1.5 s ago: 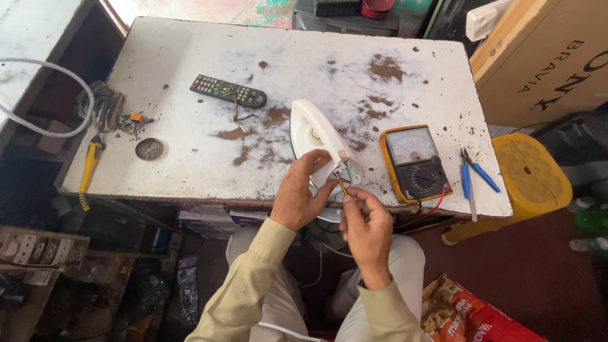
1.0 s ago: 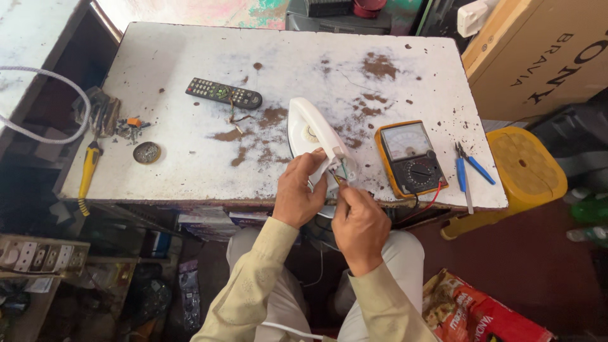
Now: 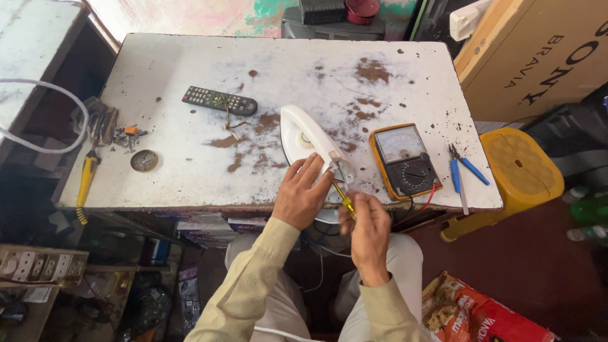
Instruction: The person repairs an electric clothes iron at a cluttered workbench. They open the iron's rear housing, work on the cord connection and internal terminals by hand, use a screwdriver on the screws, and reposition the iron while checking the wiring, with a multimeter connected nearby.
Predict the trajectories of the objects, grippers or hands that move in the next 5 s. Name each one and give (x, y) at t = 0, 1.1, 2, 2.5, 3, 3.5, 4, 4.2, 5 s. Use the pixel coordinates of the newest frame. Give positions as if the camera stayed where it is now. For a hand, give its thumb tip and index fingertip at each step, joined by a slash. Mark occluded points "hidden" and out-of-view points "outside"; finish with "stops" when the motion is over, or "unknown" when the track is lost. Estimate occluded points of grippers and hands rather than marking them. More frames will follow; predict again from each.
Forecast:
yellow-handled screwdriver: (344, 198) (349, 199) (365, 198) (372, 182) (364, 202) (374, 187) (373, 185) (357, 142) (335, 149)
white power cord: (336, 253) (336, 253) (350, 254) (349, 253) (346, 254) (346, 250) (346, 250) (346, 250) (339, 248)
left hand: (327, 184)/(329, 171) (328, 182)/(329, 171) (330, 182)/(331, 172) (334, 193)/(335, 186) (281, 191)/(287, 184) (267, 183)/(262, 176) (318, 207)/(317, 185) (323, 191)/(319, 154) (322, 196)/(331, 153)
right hand: (359, 198)/(349, 196) (344, 202)/(350, 199) (355, 188)/(357, 186) (345, 179)/(345, 183) (358, 191)/(361, 192) (372, 184)/(372, 192) (372, 191)/(382, 181) (368, 154)/(370, 139) (346, 213)/(352, 208)

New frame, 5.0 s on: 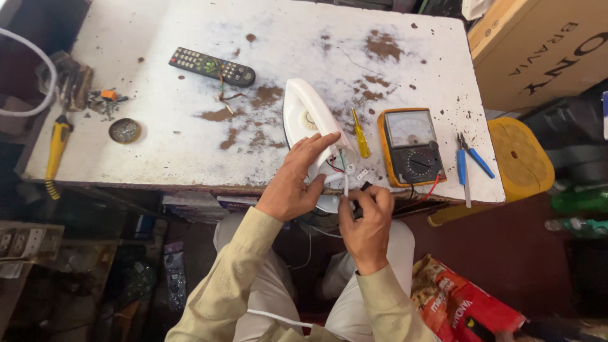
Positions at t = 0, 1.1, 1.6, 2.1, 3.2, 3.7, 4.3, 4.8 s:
white plastic rear cover of the iron: (329, 203) (360, 227) (364, 237) (375, 188) (358, 159) (369, 142) (375, 143) (374, 145)
white power cord: (335, 236) (333, 234) (337, 245) (345, 238) (356, 232) (365, 231) stops
left hand: (320, 179)/(334, 134) (347, 166)/(342, 130) (348, 166)/(343, 130) (341, 165)/(344, 130) (337, 157)/(338, 123) (336, 156)/(350, 129) (326, 171)/(352, 128) (336, 162)/(350, 128)
right hand: (343, 199)/(350, 194) (353, 207)/(352, 179) (358, 213)/(351, 191) (351, 165)/(343, 143) (360, 137)/(370, 122) (381, 143)/(391, 136) (357, 180)/(358, 178) (363, 189)/(357, 179)

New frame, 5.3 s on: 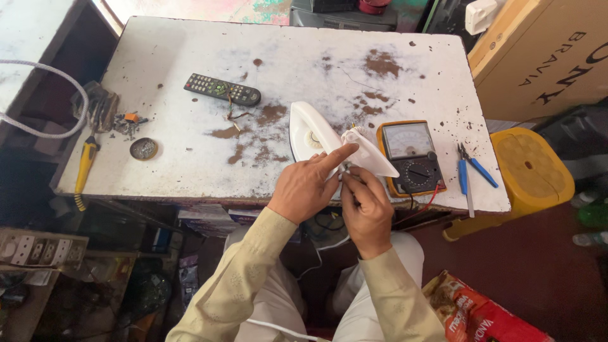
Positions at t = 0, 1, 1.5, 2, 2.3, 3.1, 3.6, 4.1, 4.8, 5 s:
white plastic rear cover of the iron: (371, 157) (372, 159) (381, 158) (386, 156) (377, 158) (371, 161) (372, 162) stops
left hand: (338, 177)/(352, 140) (338, 183)/(353, 143) (358, 186)/(359, 143) (359, 176)/(365, 139) (348, 183)/(356, 143) (341, 184)/(351, 145) (339, 185)/(353, 146) (342, 185)/(354, 147) (337, 182)/(352, 155) (336, 184)/(353, 156)
right hand: (345, 183)/(346, 174) (352, 182)/(351, 172) (308, 200)/(310, 188) (258, 157)/(256, 153) (273, 187)/(275, 179) (353, 183)/(354, 176) stops

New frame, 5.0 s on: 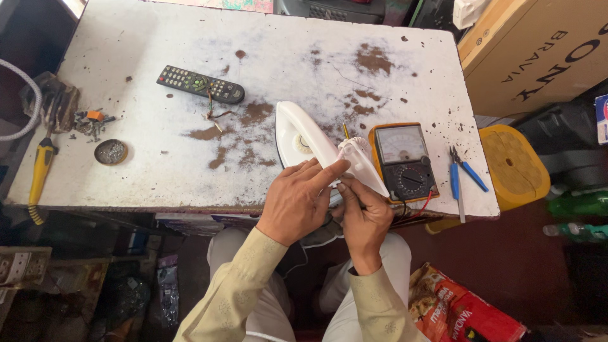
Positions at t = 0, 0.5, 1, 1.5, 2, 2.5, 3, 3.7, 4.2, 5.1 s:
yellow-handled screwdriver: (346, 132) (346, 132) (346, 132) (346, 132) (346, 132) (397, 155) (342, 217) (334, 204) (331, 198) (341, 209)
white plastic rear cover of the iron: (363, 171) (362, 168) (360, 168) (357, 167) (341, 166) stops
left hand: (326, 189)/(344, 160) (327, 185)/(343, 160) (327, 184)/(342, 157) (328, 183)/(341, 158) (307, 180)/(321, 154) stops
right hand: (341, 186)/(342, 176) (340, 182)/(342, 174) (341, 181)/(339, 178) (340, 178)/(341, 178) (385, 175)/(385, 169) (392, 164)/(390, 164) (336, 208)/(340, 194) (336, 207)/(340, 192) (336, 200)/(330, 208) (335, 205)/(340, 204)

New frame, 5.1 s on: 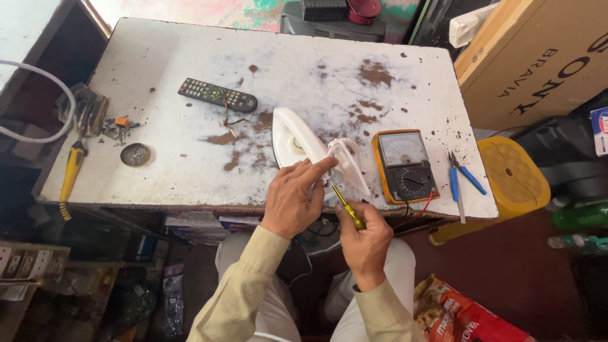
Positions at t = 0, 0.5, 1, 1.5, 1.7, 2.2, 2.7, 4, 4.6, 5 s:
yellow-handled screwdriver: (348, 206) (343, 205) (337, 196) (345, 205) (342, 207) (336, 195) (338, 202) (264, 241) (220, 153) (311, 214)
left hand: (318, 184)/(332, 160) (318, 185)/(333, 160) (318, 184)/(334, 159) (318, 184)/(334, 160) (315, 190)/(333, 157) (314, 189)/(333, 159) (315, 190)/(336, 162) (333, 192)/(342, 157) (328, 181)/(343, 156) (328, 195)/(341, 158)
right hand: (341, 208)/(346, 208) (339, 209)/(345, 208) (345, 204)/(341, 214) (354, 197)/(349, 219) (350, 200)/(337, 215) (341, 205)/(341, 207) (349, 202)/(338, 217) (317, 218)/(313, 207) (238, 159)/(245, 163) (313, 204)/(315, 201)

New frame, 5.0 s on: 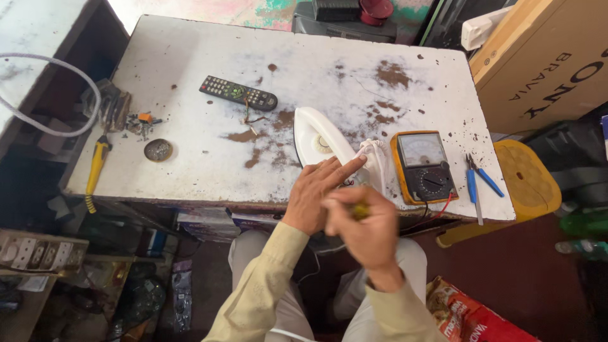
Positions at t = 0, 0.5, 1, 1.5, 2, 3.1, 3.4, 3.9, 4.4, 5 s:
yellow-handled screwdriver: (360, 210) (364, 208) (355, 203) (353, 202) (352, 197) (359, 210) stops
left hand: (344, 194)/(359, 158) (332, 206)/(360, 156) (330, 205)/(359, 156) (333, 204)/(359, 156) (333, 203)/(359, 156) (345, 188)/(359, 158) (344, 188)/(359, 157) (343, 186)/(359, 156) stops
right hand: (332, 203)/(334, 199) (350, 190)/(352, 183) (344, 188)/(348, 182) (341, 188)/(348, 186) (340, 187)/(348, 188) (354, 213)/(358, 200) (355, 210)/(356, 201) (346, 211)/(361, 208) (354, 209)/(361, 209) (350, 207)/(359, 209)

